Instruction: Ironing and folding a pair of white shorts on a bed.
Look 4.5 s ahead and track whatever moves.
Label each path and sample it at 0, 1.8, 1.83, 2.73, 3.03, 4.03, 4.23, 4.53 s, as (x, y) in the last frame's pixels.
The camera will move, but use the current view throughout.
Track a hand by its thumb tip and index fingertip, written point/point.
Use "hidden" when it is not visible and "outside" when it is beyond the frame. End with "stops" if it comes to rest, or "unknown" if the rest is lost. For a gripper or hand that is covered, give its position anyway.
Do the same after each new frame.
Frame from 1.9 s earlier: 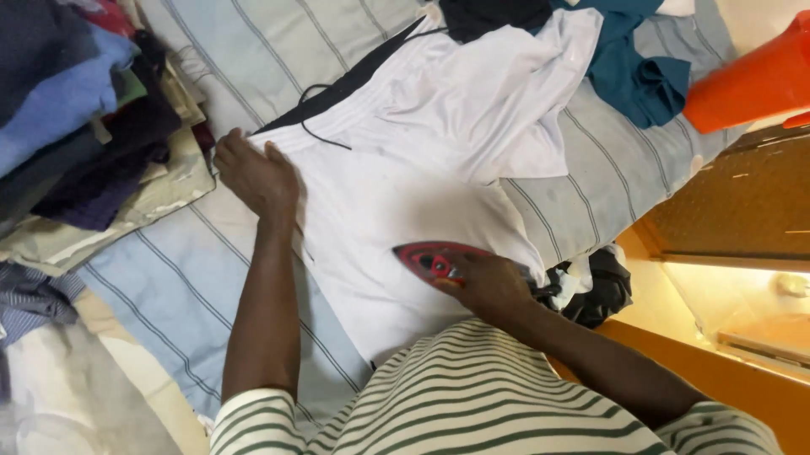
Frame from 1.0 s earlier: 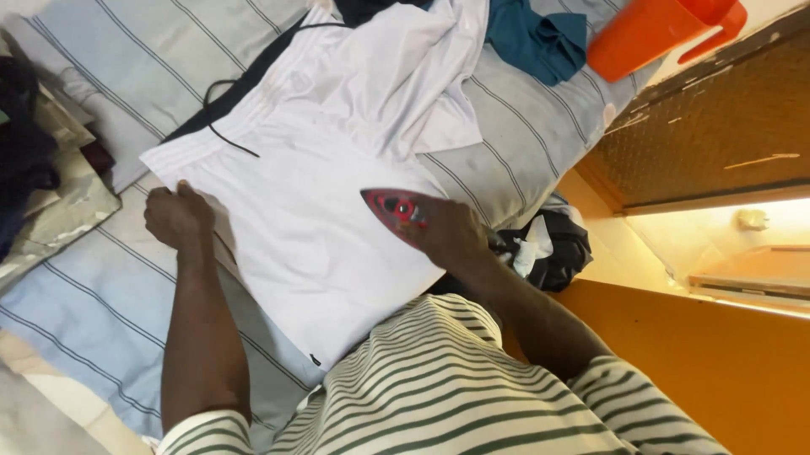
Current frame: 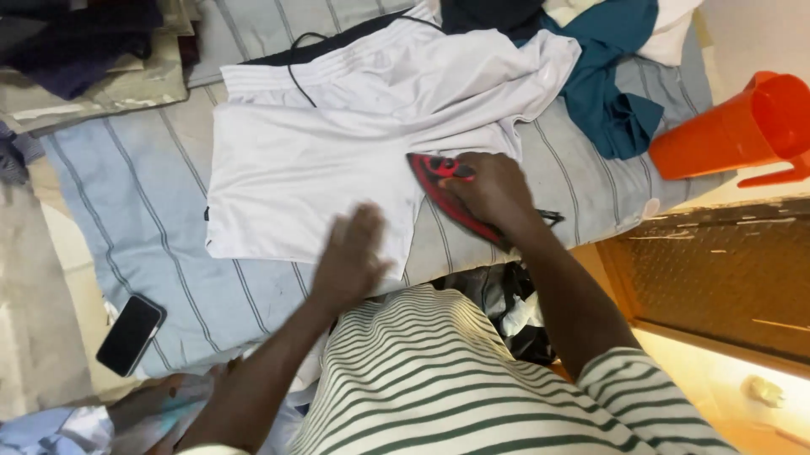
white drawstring shorts: (367, 139) (366, 144) (368, 144) (366, 137) (370, 170) (363, 194) (352, 188) (350, 197)
red and black clothes iron: (458, 193) (452, 186) (453, 186) (505, 191) (608, 164) (660, 149) stops
left hand: (389, 264)/(378, 218) (382, 255)/(376, 231) (389, 266)/(388, 242) (398, 289)/(404, 282) (415, 326)/(416, 324) (213, 263)/(230, 290) (239, 330)/(259, 344) (249, 347)/(255, 341)
right hand: (438, 187)/(454, 163) (441, 181)/(458, 160) (429, 180)/(446, 159) (508, 192)/(527, 176) (604, 133)/(633, 129) (595, 207)/(601, 199) (355, 164)/(350, 157) (287, 132)/(280, 100)

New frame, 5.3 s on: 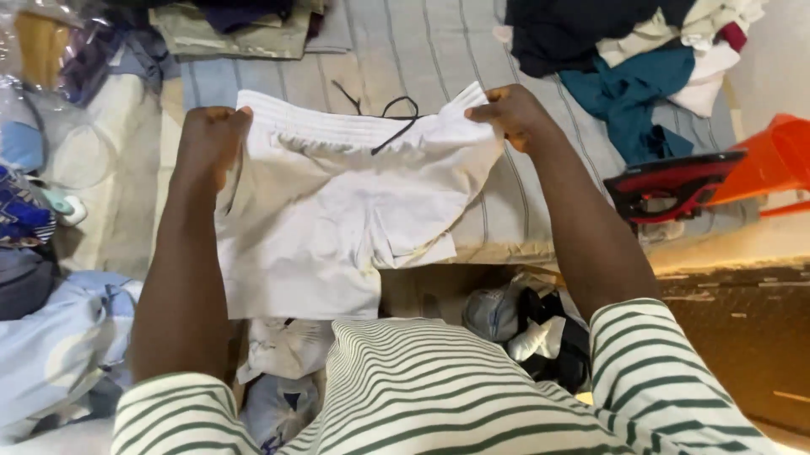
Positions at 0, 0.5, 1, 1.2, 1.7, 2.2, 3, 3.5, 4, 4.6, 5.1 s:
white drawstring shorts: (348, 202) (370, 192) (480, 238) (492, 252) (549, 281) (484, 218) (540, 140) (544, 72) (417, 58) (416, 70) (417, 109)
left hand: (244, 115)/(236, 141) (227, 131)/(237, 140) (429, 183)/(427, 184) (479, 196)/(467, 196) (481, 165)/(455, 143) (419, 112)/(425, 90) (367, 21)/(359, 27) (376, 31)/outside outside (338, 17)/(324, 18) (349, 177)/(341, 190)
right hand: (463, 118)/(463, 109) (508, 102)/(504, 105) (492, 153)/(494, 145) (483, 188)/(491, 161) (566, 218)/(575, 194) (521, 217)/(529, 174) (703, 37)/(712, 18) outside outside outside (501, 189)/(510, 195)

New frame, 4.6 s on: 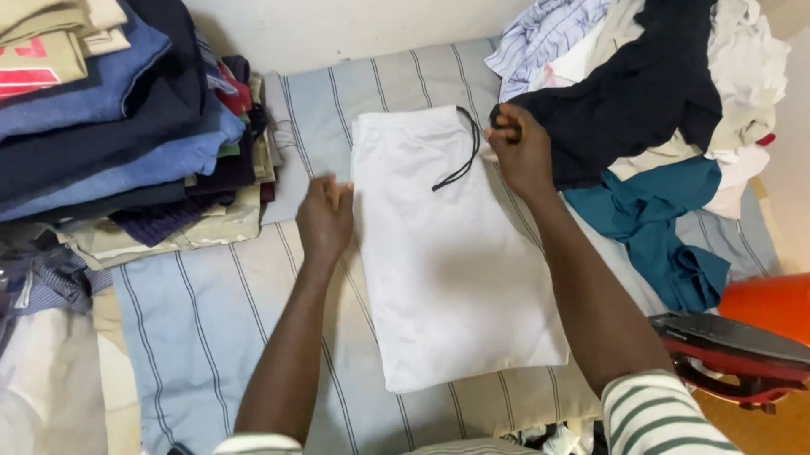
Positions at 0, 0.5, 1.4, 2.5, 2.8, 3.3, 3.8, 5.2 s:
white drawstring shorts: (443, 253) (443, 274) (429, 282) (469, 299) (469, 291) (442, 282) (448, 303) (422, 294)
left hand: (353, 210)/(337, 207) (378, 356)/(369, 364) (363, 377)/(338, 364) (558, 408)/(551, 398) (567, 401)/(562, 393) (381, 393)/(375, 391) (364, 367)/(359, 380) (327, 374)/(311, 373)
right hand: (493, 148)/(505, 128) (545, 354)/(553, 352) (526, 357)/(528, 357) (564, 297)/(557, 281) (577, 285)/(566, 275) (545, 369)/(548, 370) (558, 357)/(551, 359) (520, 398)/(540, 385)

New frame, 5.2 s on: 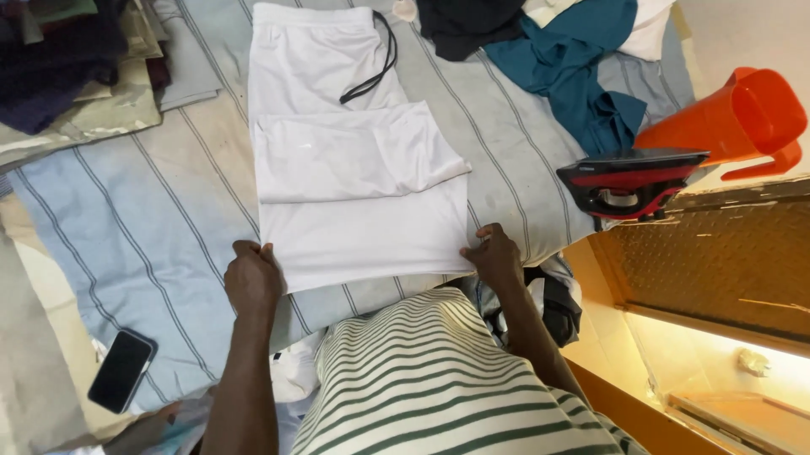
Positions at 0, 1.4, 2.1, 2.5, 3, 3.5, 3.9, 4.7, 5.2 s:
white drawstring shorts: (354, 158) (359, 148) (372, 153) (365, 164) (356, 155) (348, 162) (361, 158) (359, 155) (364, 161)
left hand: (269, 247)/(253, 249) (286, 110)/(288, 101) (304, 120)/(298, 105) (256, 111)/(246, 102) (287, 281)/(287, 269) (283, 253)/(267, 268) (262, 262)/(254, 259) (295, 293)/(295, 277) (287, 300)/(293, 288)
right hand: (463, 249)/(481, 235) (431, 120)/(412, 96) (448, 90)/(442, 85) (490, 118)/(491, 106) (477, 263)/(459, 252) (456, 234)/(473, 246) (467, 263)/(481, 252) (459, 279)/(458, 273) (474, 283)/(469, 277)

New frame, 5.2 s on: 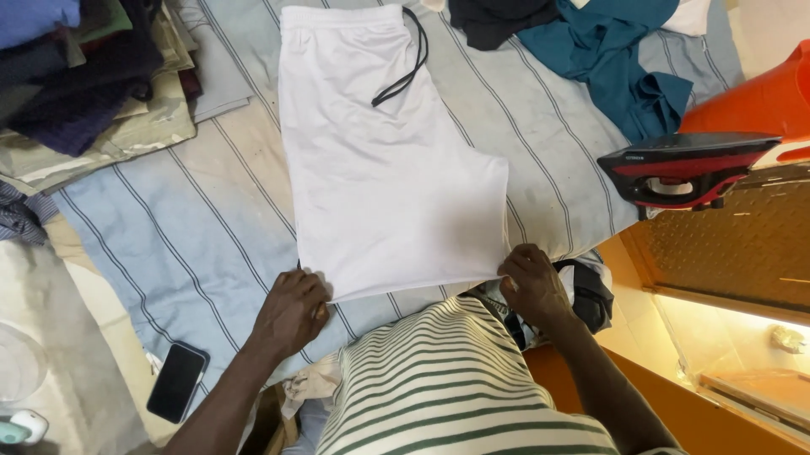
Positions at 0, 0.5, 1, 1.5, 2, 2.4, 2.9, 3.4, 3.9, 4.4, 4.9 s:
white drawstring shorts: (386, 162) (386, 147) (386, 147) (386, 147) (386, 147) (391, 154) (397, 161) (381, 173) (361, 156) (343, 153) (331, 130)
red and black clothes iron: (683, 173) (683, 173) (683, 173) (683, 173) (683, 173) (683, 173) (683, 173) (664, 169) (439, 187) (408, 203) (366, 193)
left hand: (322, 310)/(326, 298) (337, 200)/(318, 176) (387, 22)/(399, 1) (360, 41)/(363, 11) (348, 172)/(348, 154) (504, 171)/(504, 161) (519, 159)/(512, 153) (446, 222)/(442, 207) (295, 219)/(291, 239) (275, 224)/(280, 238) (278, 232)/(275, 241)
right hand: (507, 282)/(503, 276) (465, 193)/(482, 161) (432, 154)/(446, 121) (465, 180)/(484, 146) (571, 240)/(575, 235) (508, 255)/(515, 260) (510, 264)/(506, 280) (660, 200)/(721, 191) (416, 190)/(423, 164) (393, 190)/(408, 164) (352, 200)/(356, 171)

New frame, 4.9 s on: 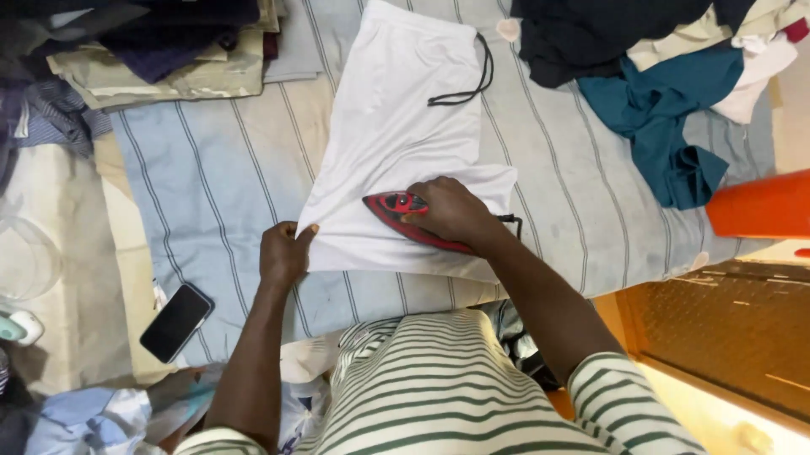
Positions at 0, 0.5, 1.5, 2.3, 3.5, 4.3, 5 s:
white drawstring shorts: (408, 152) (421, 166) (425, 193) (408, 193) (381, 205) stops
red and black clothes iron: (424, 221) (483, 235) (627, 249) (605, 239) (315, 244) (364, 183) (326, 260)
left hand: (320, 229)/(312, 237) (318, 244)/(307, 236) (308, 254)/(305, 257) (339, 139)/(322, 138) (280, 276)/(283, 271) (343, 241)/(294, 218) (286, 248)/(250, 230)
right hand: (413, 225)/(422, 198) (479, 237)/(490, 213) (483, 307)/(484, 323) (597, 230)/(630, 215) (289, 242)/(302, 218) (339, 177)/(351, 151) (309, 243)/(316, 217)

